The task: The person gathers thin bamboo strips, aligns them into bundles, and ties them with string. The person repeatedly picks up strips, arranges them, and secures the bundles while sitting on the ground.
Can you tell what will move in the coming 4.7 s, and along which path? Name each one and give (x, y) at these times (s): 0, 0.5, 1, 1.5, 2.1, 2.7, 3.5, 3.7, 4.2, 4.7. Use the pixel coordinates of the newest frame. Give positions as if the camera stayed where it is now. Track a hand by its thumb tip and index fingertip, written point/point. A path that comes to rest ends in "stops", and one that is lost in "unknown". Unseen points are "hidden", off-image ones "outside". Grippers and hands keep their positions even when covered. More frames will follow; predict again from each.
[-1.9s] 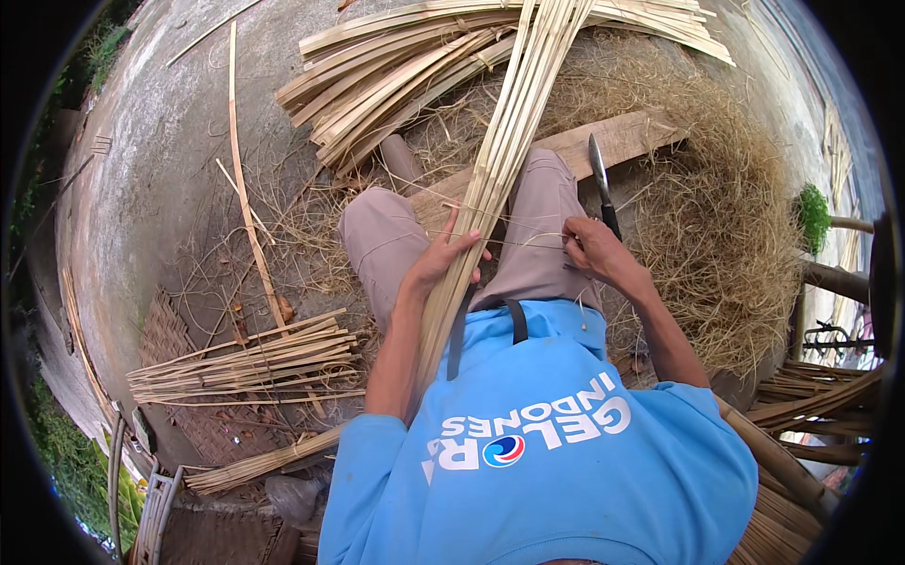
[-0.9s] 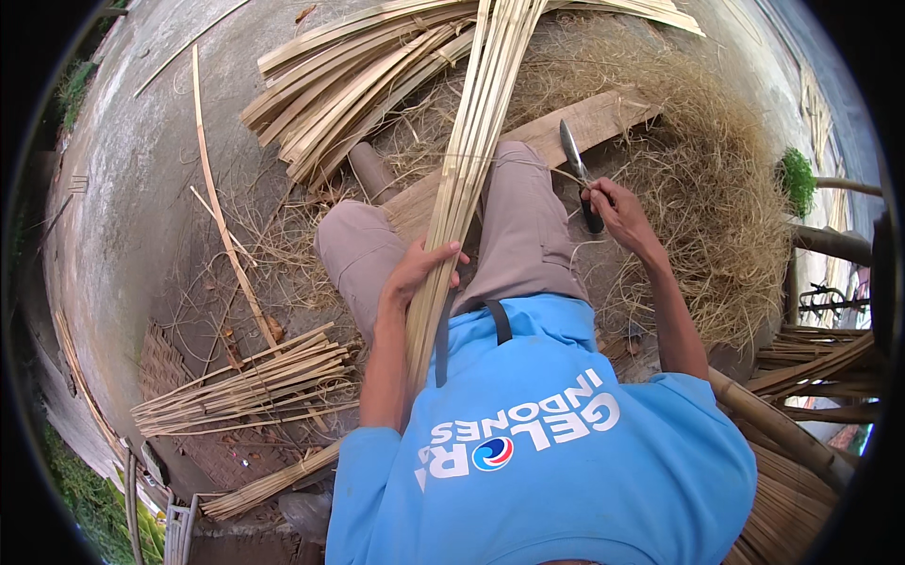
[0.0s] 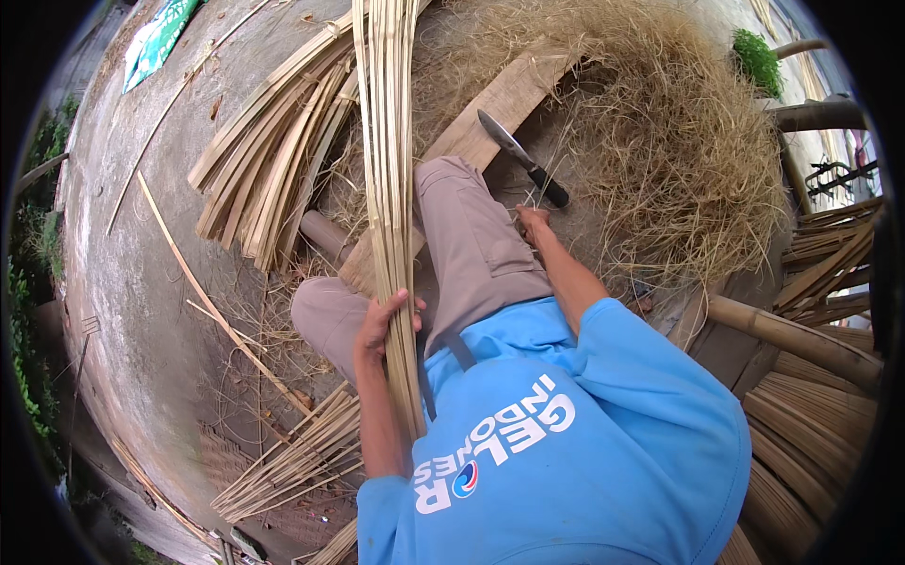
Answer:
short thin bamboo tying strand: (542, 181) (548, 163) stops
long thin bamboo tying strand: hidden hidden hidden (682, 269) (833, 218) (328, 92) (361, 59) (525, 10) outside (313, 136)
left hand: (404, 291)/(408, 294) (398, 295)/(407, 298) (396, 291)/(406, 283) (398, 290)/(410, 281) (400, 290)/(411, 280) (362, 264)/(325, 244) (253, 285)/(263, 266) (239, 336)/(247, 324) (252, 333)/(254, 322) (331, 278)/(338, 260)
right hand: (517, 205)/(521, 212) (597, 165)/(595, 162) (681, 231)/(676, 232) (686, 260)/(681, 265) (843, 156)/(827, 137) (394, 106)/(397, 116) (411, 66)/(395, 74) (533, 16)/(521, 19) outside (321, 143)/(313, 161)

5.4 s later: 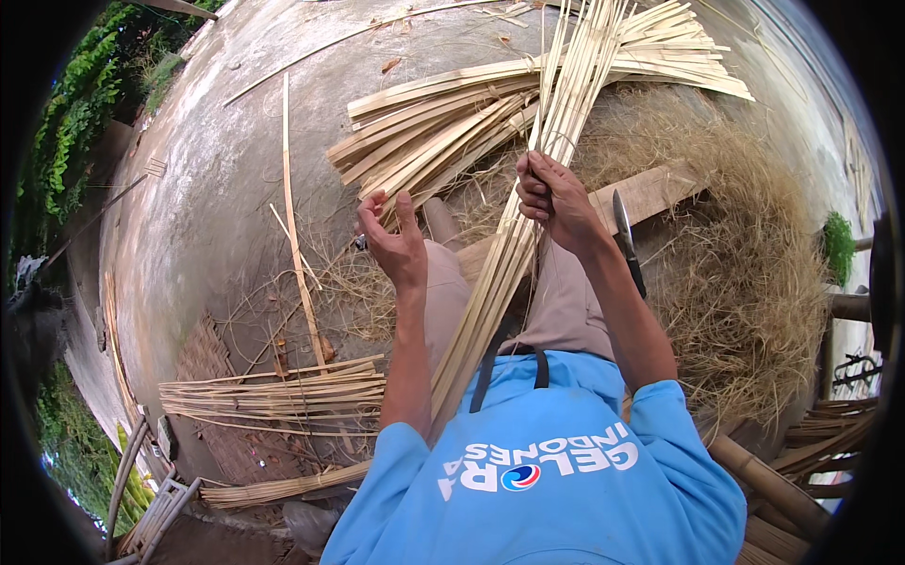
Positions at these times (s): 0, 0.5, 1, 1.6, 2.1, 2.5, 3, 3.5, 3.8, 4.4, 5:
bundle of long pale bamboo strips: (512, 247) (512, 247) (512, 247) (512, 247) (512, 247) (512, 247) (519, 243) (481, 236) (486, 245) (511, 226) (503, 271)
long thin bamboo tying strand: (537, 148) (487, 200) (550, 136) (524, 81) (481, 246) (476, 280) (654, 187) (485, 276) (500, 289) (477, 289) (485, 275)
left hand: (411, 192)/(389, 193) (474, 230)/(479, 224) (383, 250)/(352, 234) (446, 180)/(466, 194) (405, 216)/(403, 220) (392, 221)/(401, 227) (495, 278)/(503, 290) (473, 271)/(466, 275) (485, 283)/(479, 285) (507, 295)/(494, 297) (506, 278)/(498, 288)
right hand: (535, 153)/(520, 169) (514, 152)/(495, 173) (558, 163)/(564, 192) (564, 122)/(566, 139) (534, 280)/(534, 283) (515, 313)/(513, 328) (652, 217)/(637, 215) (507, 282)/(499, 292) (534, 310)/(538, 314) (471, 280)/(465, 281) (475, 261)/(473, 255)

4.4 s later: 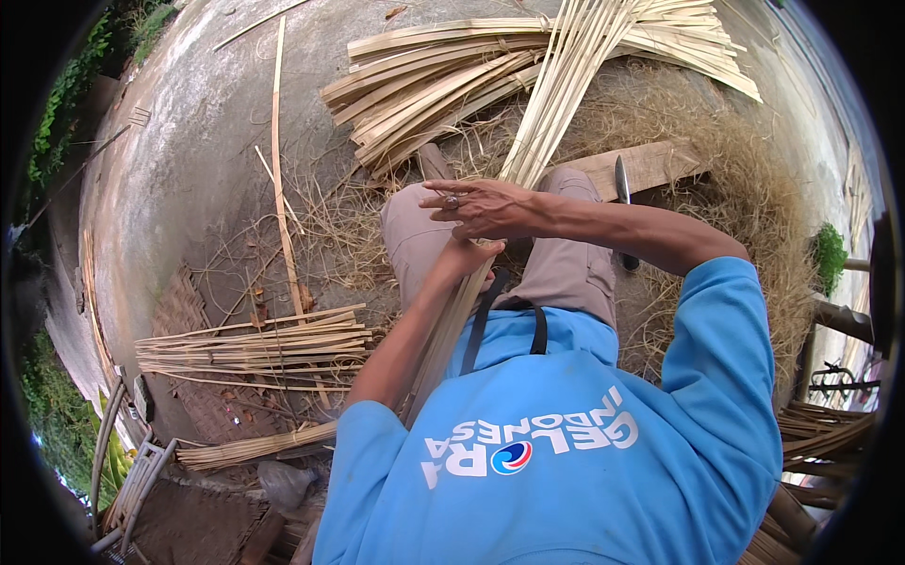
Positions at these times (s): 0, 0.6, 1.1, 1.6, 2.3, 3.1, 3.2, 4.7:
bundle of long pale bamboo strips: (518, 172) (501, 221) (500, 206) (500, 219) (498, 207) (494, 211) (494, 211) (500, 225)
long thin bamboo tying strand: (474, 237) (482, 223) (498, 210) (487, 223) (496, 221) (492, 222) (492, 222) (481, 230)
left hand: (504, 246)/(489, 248) (504, 228)/(493, 239) (502, 228)/(484, 227) (501, 229)/(483, 237) stops
right hand: (469, 226)/(462, 227) (474, 207)/(472, 201) (528, 205)/(526, 201) (485, 213)/(490, 222) (527, 228)/(532, 227) (513, 214)/(518, 213) (516, 219)/(522, 218) (466, 225)/(482, 228)

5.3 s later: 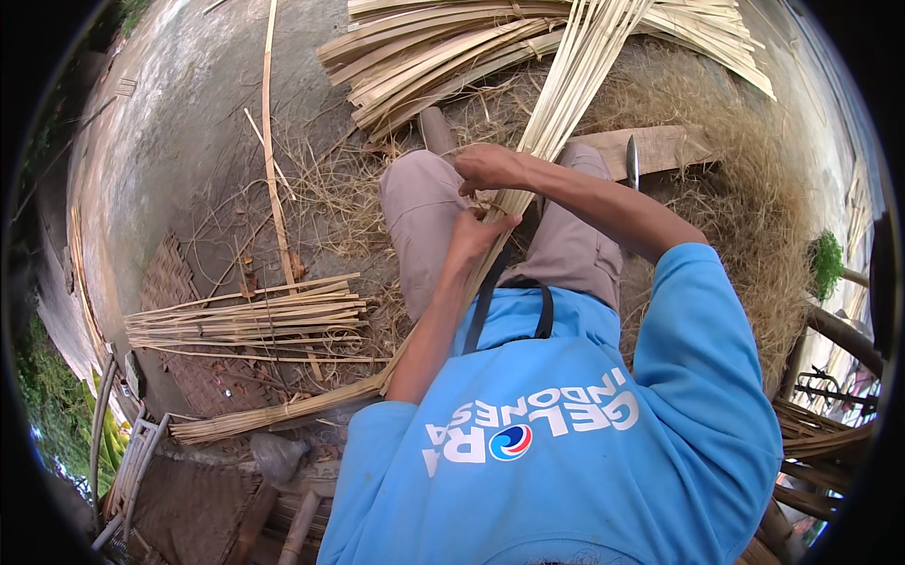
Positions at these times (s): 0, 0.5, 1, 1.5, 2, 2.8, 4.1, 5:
bundle of long pale bamboo strips: (512, 201) (505, 198) (512, 189) (507, 194) (508, 199) (525, 166) (527, 176) (518, 180)
long thin bamboo tying strand: (481, 203) (497, 203) (498, 198) (501, 206) (497, 210) (504, 199) (503, 208) (503, 209)
left hand: (515, 220)/(495, 219) (513, 219)/(476, 191) (494, 208)/(480, 179) (499, 250)/(489, 248) (502, 245)/(483, 242) (509, 200)/(494, 187) (500, 189)/(491, 193) (485, 184)/(490, 195)
right hand: (464, 193)/(470, 177) (503, 186)/(520, 187) (524, 211)/(530, 209) (526, 232)/(530, 230) (466, 207)/(480, 207) (497, 183)/(510, 190) (544, 86)/(546, 89) (519, 185)/(529, 183)

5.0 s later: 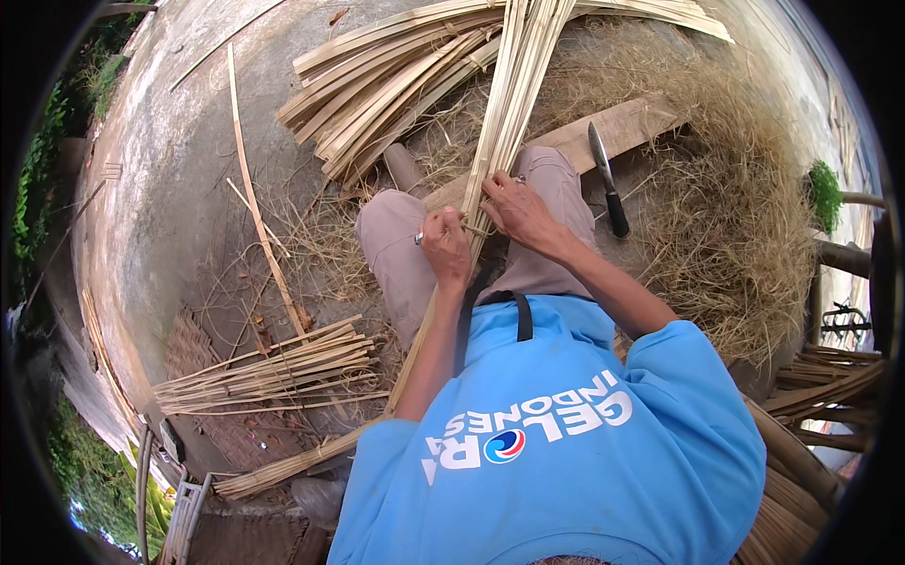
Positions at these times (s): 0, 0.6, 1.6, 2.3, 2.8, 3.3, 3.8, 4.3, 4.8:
bundle of long pale bamboo strips: (481, 198) (481, 204) (452, 221) (420, 225) (354, 191) (336, 159) (444, 56) (524, 155) (540, 194)
long thin bamboo tying strand: (472, 229) (467, 229) (437, 281) (405, 371) (339, 230) (320, 180) (445, 58) (559, 187) (573, 239)
left hand: (448, 210)/(458, 218) (424, 215)/(445, 211) (448, 332)/(433, 328) (436, 401)/(426, 391) (369, 258)/(374, 271) (332, 196)/(354, 212) (464, 75)/(527, 115) (475, 86)/(519, 98) (525, 134)/(535, 138)
right hand: (483, 202)/(492, 198) (491, 237)/(500, 237) (541, 100)/(507, 105) (389, 152)/(376, 165) (407, 123)/(401, 136) (344, 323)/(346, 312) (649, 209)/(574, 204) (651, 356)/(635, 316) (621, 376)/(642, 347)

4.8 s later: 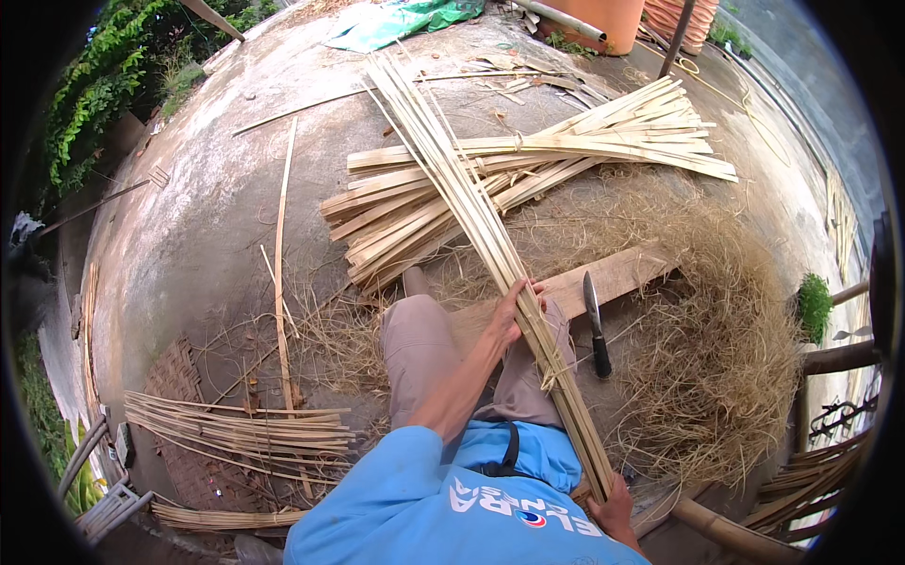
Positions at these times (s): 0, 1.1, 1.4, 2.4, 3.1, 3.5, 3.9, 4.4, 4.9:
bundle of long pale bamboo strips: (534, 332) (371, 51) (362, 82) stops
single narrow bamboo strip: (226, 460) (226, 460) (226, 460) (226, 460) (226, 460) (226, 460) (226, 460) (231, 462) (218, 444)
left hand: (524, 279)/(532, 283) (409, 319)/(405, 310) (429, 323)/(425, 313) (420, 323)/(418, 314) (410, 325)/(415, 322) (335, 372)/(344, 365) (345, 485)/(344, 491) (358, 479)/(352, 481) (316, 437)/(320, 440)
right hand: (587, 499)/(610, 473) (403, 128)/(408, 114) (474, 297)/(462, 290) (438, 544)/(470, 530) (519, 332)/(522, 312) (526, 324)/(525, 310) stops

